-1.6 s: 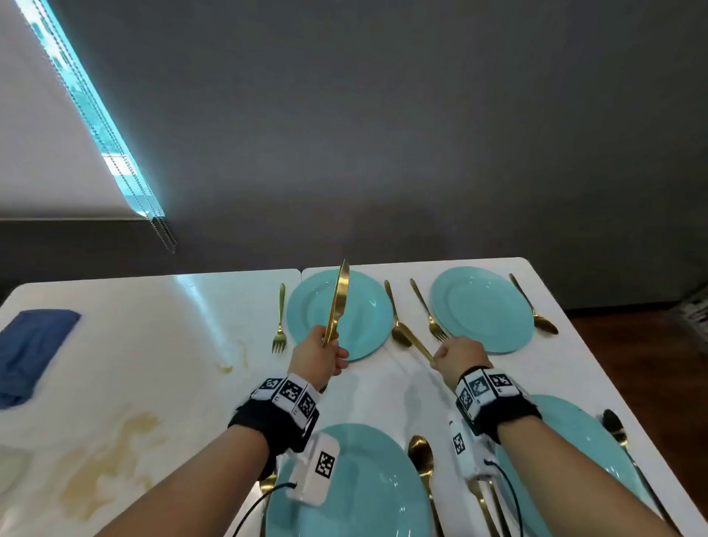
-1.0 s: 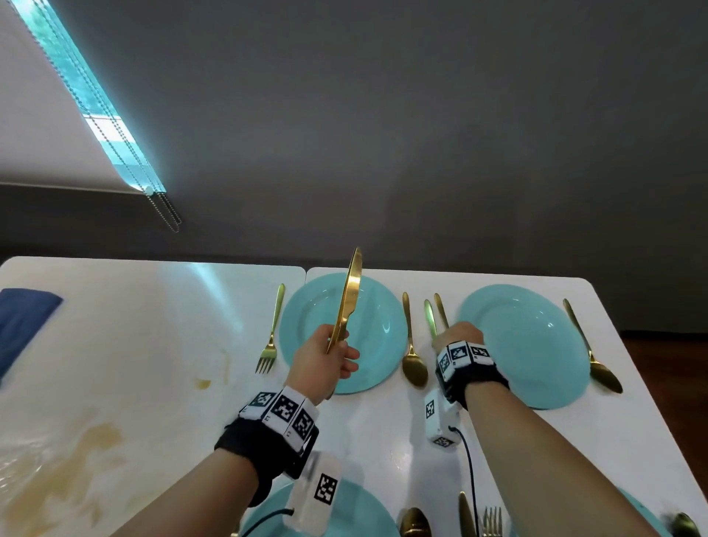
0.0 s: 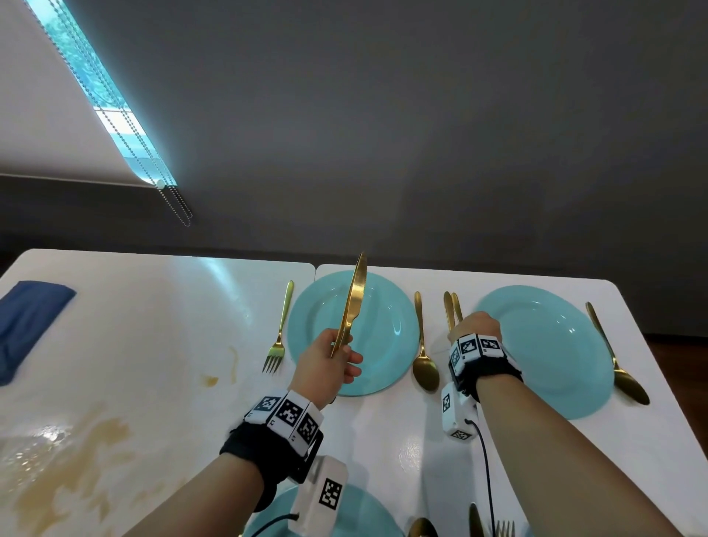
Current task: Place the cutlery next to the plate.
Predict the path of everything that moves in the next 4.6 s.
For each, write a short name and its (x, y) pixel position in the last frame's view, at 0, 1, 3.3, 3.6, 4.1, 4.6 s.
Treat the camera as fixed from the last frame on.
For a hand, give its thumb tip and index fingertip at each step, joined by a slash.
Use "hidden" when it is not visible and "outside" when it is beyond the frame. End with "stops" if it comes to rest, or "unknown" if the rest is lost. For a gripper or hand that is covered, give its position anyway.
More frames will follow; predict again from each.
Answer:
gold knife: (450, 313) (455, 353) stops
gold knife: (352, 306) (400, 362) (264, 306) (263, 331) stops
gold knife: (352, 306) (347, 359) (127, 321) (125, 335) (144, 494) outside
left hand: (342, 342)/(351, 339) (343, 386)/(346, 387) (141, 347)/(144, 352) (124, 373)/(148, 368) (160, 530)/(179, 493) outside/(141, 519)
right hand: (458, 332)/(463, 336) (358, 399)/(346, 393) (274, 313)/(274, 314) (187, 336)/(198, 342) (162, 508)/(169, 513) outside

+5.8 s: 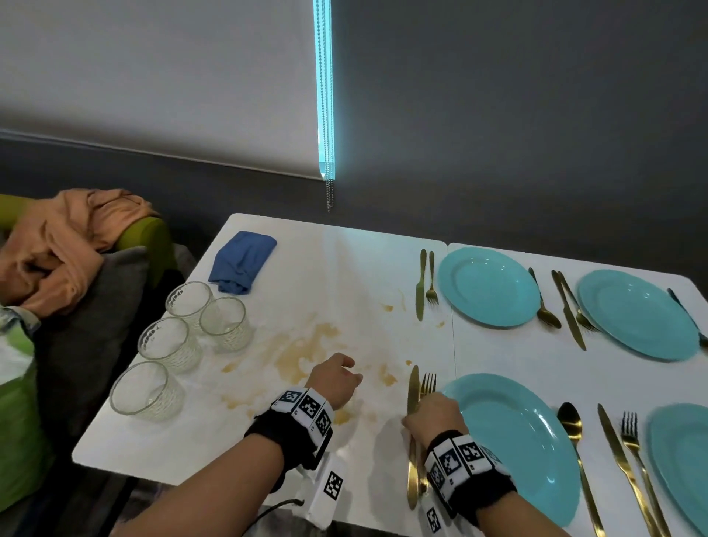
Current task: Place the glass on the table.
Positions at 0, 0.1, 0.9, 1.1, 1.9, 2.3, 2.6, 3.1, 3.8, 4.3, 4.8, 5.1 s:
clear textured glass: (146, 392) (146, 392) (146, 392) (151, 393) (143, 396) (207, 333) (324, 287) (535, 299) (610, 323) (626, 347) (646, 365) (652, 371)
clear textured glass: (226, 324) (226, 324) (226, 324) (226, 324) (235, 321) (292, 299) (406, 286) (678, 351) outside outside stops
left hand: (358, 370)/(353, 360) (351, 365)/(343, 356) (190, 399)/(131, 416) (184, 394)/(114, 397) (172, 403)/(128, 383) (233, 350)/(190, 315) (348, 309)/(312, 270) (571, 327)/(520, 287) (640, 350)/(597, 310) (655, 374)/(613, 332) (671, 394)/(629, 345) (680, 405)/(634, 349)
right hand: (409, 415)/(418, 416) (399, 402)/(408, 404) (239, 363)/(273, 325) (223, 355)/(265, 315) (215, 343)/(247, 314) (271, 319)/(302, 294) (386, 301)/(418, 277) (658, 358)/(697, 349) outside outside outside outside

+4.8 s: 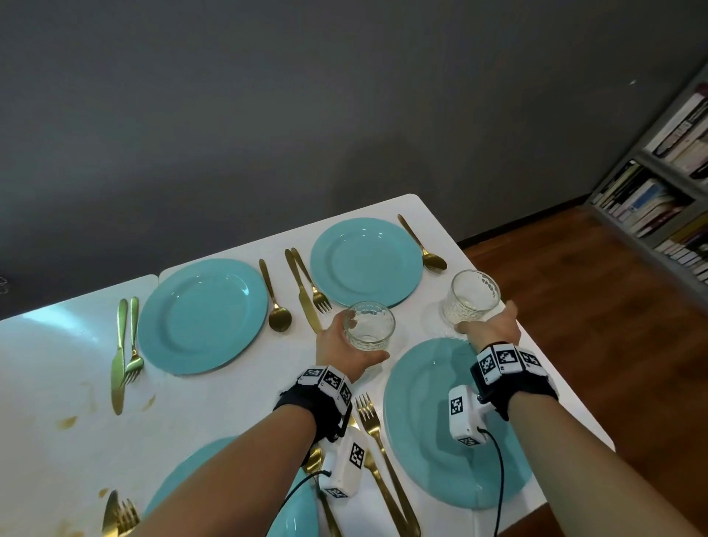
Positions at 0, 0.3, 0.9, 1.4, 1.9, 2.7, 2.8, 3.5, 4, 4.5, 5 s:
clear textured glass: outside outside outside outside outside outside outside outside outside (67, 491) (265, 377)
clear textured glass: outside outside outside outside outside outside outside outside outside outside (5, 442)
left hand: (388, 353)/(352, 312) (396, 361)/(357, 314) (304, 365)/(279, 335) outside outside outside outside outside outside outside (44, 463)/outside
right hand: (460, 327)/(511, 304) (460, 328)/(509, 304) (421, 343)/(468, 318) (80, 520)/(111, 482) outside outside outside outside outside outside/(61, 504) (225, 430)/(273, 381)

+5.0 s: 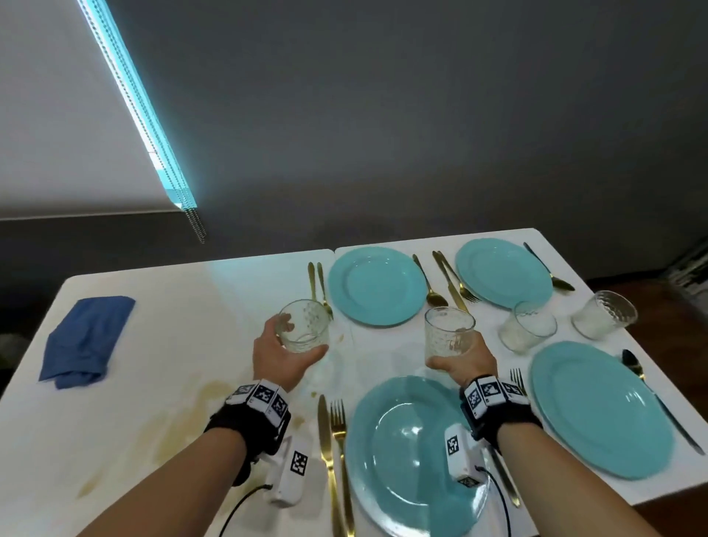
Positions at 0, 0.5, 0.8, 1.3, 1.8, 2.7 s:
clear textured glass: (449, 334) (466, 331) (466, 331) (471, 336) stops
clear textured glass: (303, 327) (368, 328) (376, 327) (383, 333) (386, 340) (385, 343)
left hand: (323, 348)/(289, 317) (384, 349)/(351, 318) (391, 348)/(363, 319) (400, 355)/(368, 324) (402, 363)/(371, 330) (389, 372)/(340, 336)
right hand: (426, 363)/(455, 338) (450, 360)/(473, 331) (451, 361)/(472, 331) (451, 364)/(477, 335) (461, 368)/(484, 336) (475, 378)/(500, 344)

